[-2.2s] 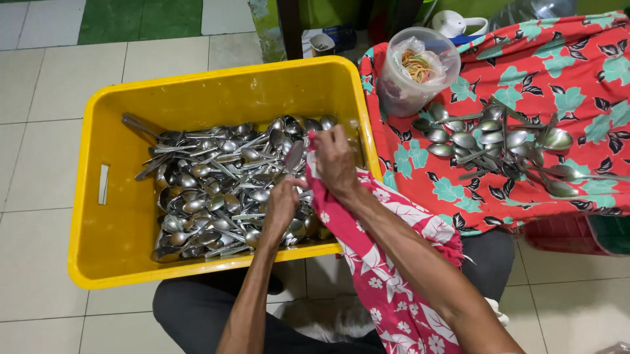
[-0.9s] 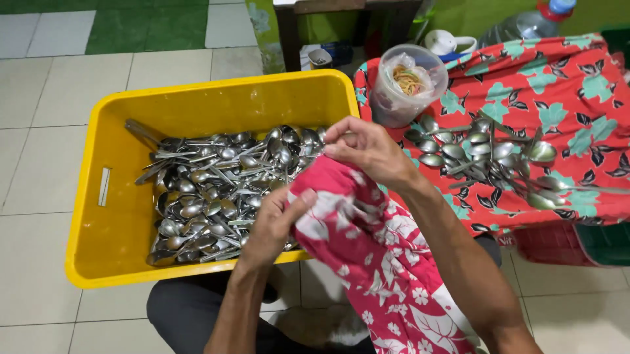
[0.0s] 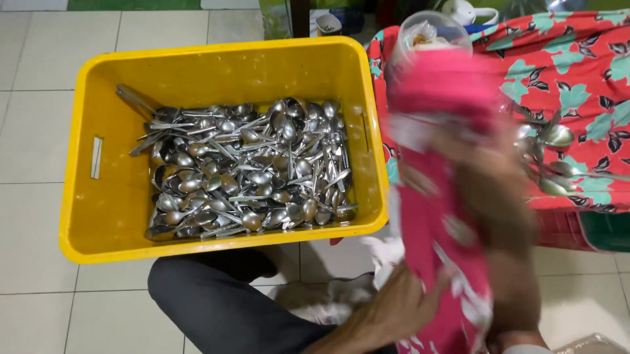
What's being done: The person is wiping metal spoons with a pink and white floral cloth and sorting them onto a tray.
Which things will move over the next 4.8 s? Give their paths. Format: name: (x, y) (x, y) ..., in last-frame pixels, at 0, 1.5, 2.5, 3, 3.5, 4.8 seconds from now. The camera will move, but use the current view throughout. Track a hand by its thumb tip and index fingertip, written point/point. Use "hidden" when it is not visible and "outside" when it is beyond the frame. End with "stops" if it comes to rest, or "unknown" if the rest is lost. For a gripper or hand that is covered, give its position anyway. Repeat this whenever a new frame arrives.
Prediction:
pink and white floral cloth: (445, 197) (398, 218) (394, 230) (401, 234) (400, 236) (399, 243)
metal spoon: hidden hidden (287, 149) (295, 161) (295, 158) (297, 164)
left hand: (448, 272)/(444, 276) (300, 155)/(300, 155) (277, 173)/(285, 182) (287, 174)/(295, 183) (284, 174)/(292, 186) (287, 180)/(288, 185)
right hand: (440, 139)/(449, 110) (352, 121)/(345, 128) (315, 122)/(311, 115) (309, 144)/(308, 142) (315, 130)/(312, 118) (305, 141)/(308, 140)

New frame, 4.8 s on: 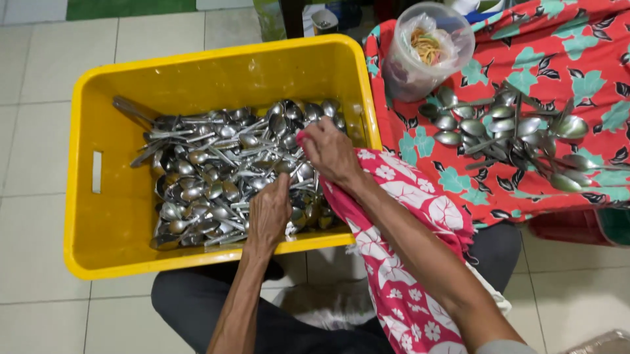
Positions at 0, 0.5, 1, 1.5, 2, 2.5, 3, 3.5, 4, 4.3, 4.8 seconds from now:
pink and white floral cloth: (406, 241) (401, 236) (404, 236) (402, 239) (402, 237) (394, 232) (397, 239) (392, 240) (390, 241) (396, 232) (401, 235)
metal spoon: (296, 165) (299, 158) (307, 141) (291, 156) (277, 150) (276, 165) (297, 181) (259, 168) (245, 158) (282, 156) (297, 168)
left hand: (287, 183)/(288, 187) (289, 175)/(297, 179) (313, 177)/(310, 181) (266, 153)/(282, 166) (251, 136)/(275, 140) (246, 136)/(272, 136) (266, 133)/(293, 139) (222, 136)/(246, 144) (254, 152)/(262, 146) (279, 170)/(293, 176) (290, 178)/(304, 191)
right hand: (303, 141)/(306, 140) (315, 133)/(314, 131) (297, 137)/(306, 141) (288, 160)/(293, 168) (289, 159)/(287, 167) (309, 138)/(313, 148) (290, 167)/(292, 168) (290, 185)/(288, 181) (294, 188)/(288, 177) (301, 152)/(294, 136) (297, 138)/(299, 137)

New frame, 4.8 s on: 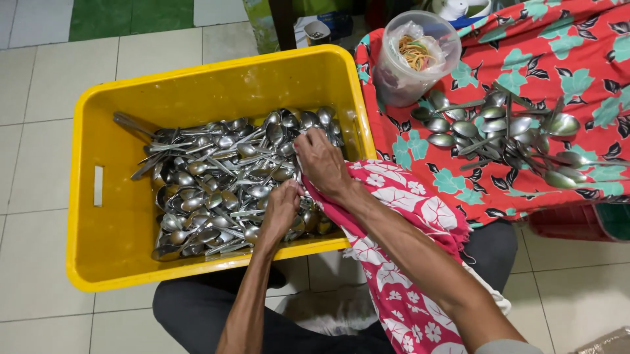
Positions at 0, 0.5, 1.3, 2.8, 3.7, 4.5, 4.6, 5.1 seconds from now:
metal spoon: (298, 175) (299, 174) (276, 170) (547, 155) stops
metal spoon: hidden hidden hidden hidden hidden (254, 140) (252, 141) (268, 146)
left hand: (292, 186)/(306, 198) (293, 182)/(302, 189) (267, 163)/(257, 161) (268, 154)/(276, 161) (245, 166)/(244, 168) (243, 157)/(244, 158) (242, 160)/(243, 160) (267, 178)/(272, 179)
right hand: (298, 147)/(300, 145) (298, 149)/(296, 148) (291, 183)/(291, 183) (311, 189)/(312, 179) (315, 211)/(310, 201) (312, 203)/(316, 202) (305, 195)/(314, 197) (325, 115)/(329, 120)

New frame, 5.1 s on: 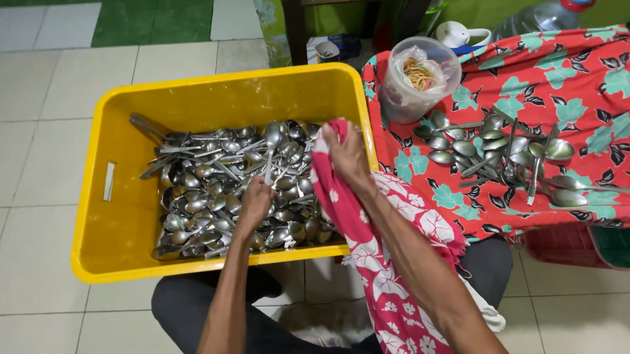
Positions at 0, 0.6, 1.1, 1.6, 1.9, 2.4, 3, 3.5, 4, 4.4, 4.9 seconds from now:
pink and white floral cloth: (389, 241) (394, 247) (399, 247) stops
metal spoon: (271, 155) (282, 169) (284, 174) (286, 175) (288, 173) (287, 176) (291, 168) (292, 175) (288, 175) (286, 173) (295, 177)
left hand: (268, 185)/(273, 186) (279, 195)/(285, 192) (289, 189)/(299, 201) (291, 190)/(300, 205) (293, 191)/(300, 205) (295, 192)/(300, 206) (287, 185)/(298, 192) (287, 185)/(296, 192) (293, 194)/(293, 197) (296, 193)/(296, 196) (289, 188)/(298, 195)
right hand: (325, 127)/(329, 131) (318, 156)/(317, 143) (304, 163)/(299, 159) (311, 157)/(311, 156) (312, 153)/(309, 151) (310, 156)/(311, 156) (326, 142)/(319, 137) (300, 167)/(291, 163) (315, 152)/(312, 155) (323, 145)/(319, 144) (300, 166)/(296, 164)

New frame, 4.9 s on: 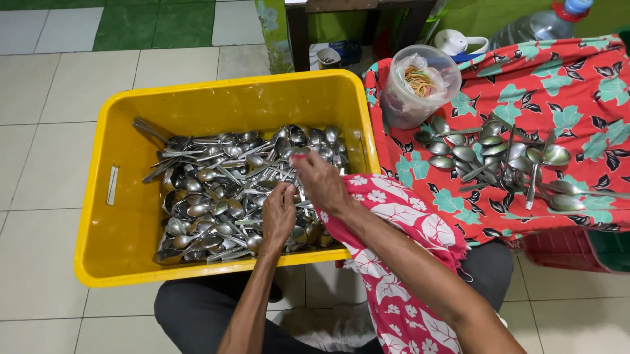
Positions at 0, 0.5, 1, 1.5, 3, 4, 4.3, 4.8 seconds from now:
pink and white floral cloth: (399, 251) (396, 252) (396, 253) (399, 252) (388, 240) (389, 256) stops
metal spoon: (293, 178) (289, 176) (285, 184) (282, 182) (333, 146) hidden hidden hidden
left hand: (288, 189)/(297, 196) (290, 196)/(297, 199) (286, 193)/(296, 208) (277, 187)/(283, 196) (335, 200)/(333, 210) (259, 189)/(266, 181) (247, 196)/(256, 187) (220, 196)/(221, 199)
right hand: (299, 167)/(294, 165) (298, 183)/(293, 182) (294, 190)/(285, 188) (297, 177)/(285, 172) (336, 143)/(332, 144) (299, 204)/(302, 217) (301, 202)/(301, 214) (324, 177)/(326, 182)

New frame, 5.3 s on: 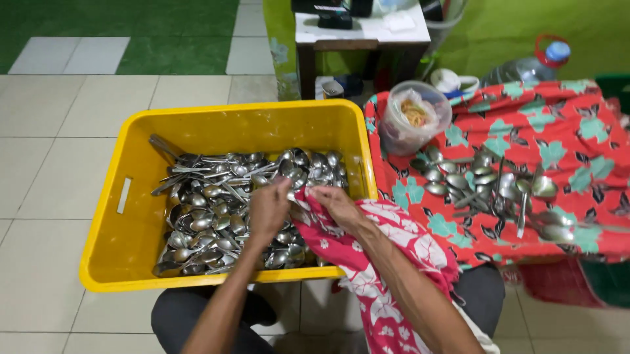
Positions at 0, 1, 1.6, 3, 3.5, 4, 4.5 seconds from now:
metal spoon: (281, 189) (282, 192) (270, 188) (308, 211) (302, 194) (289, 183) (318, 163)
left hand: (290, 181)/(286, 205) (285, 181)/(276, 207) (242, 163)/(247, 191) (296, 180)/(295, 192) (301, 181)/(298, 197) (274, 165)/(278, 183) (326, 216)/(323, 219)
right hand: (313, 195)/(307, 195) (303, 207)/(306, 217) (312, 194)/(310, 198) (318, 197)/(315, 201) (303, 201)/(309, 207) (303, 198)/(310, 211) (328, 177)/(328, 194)

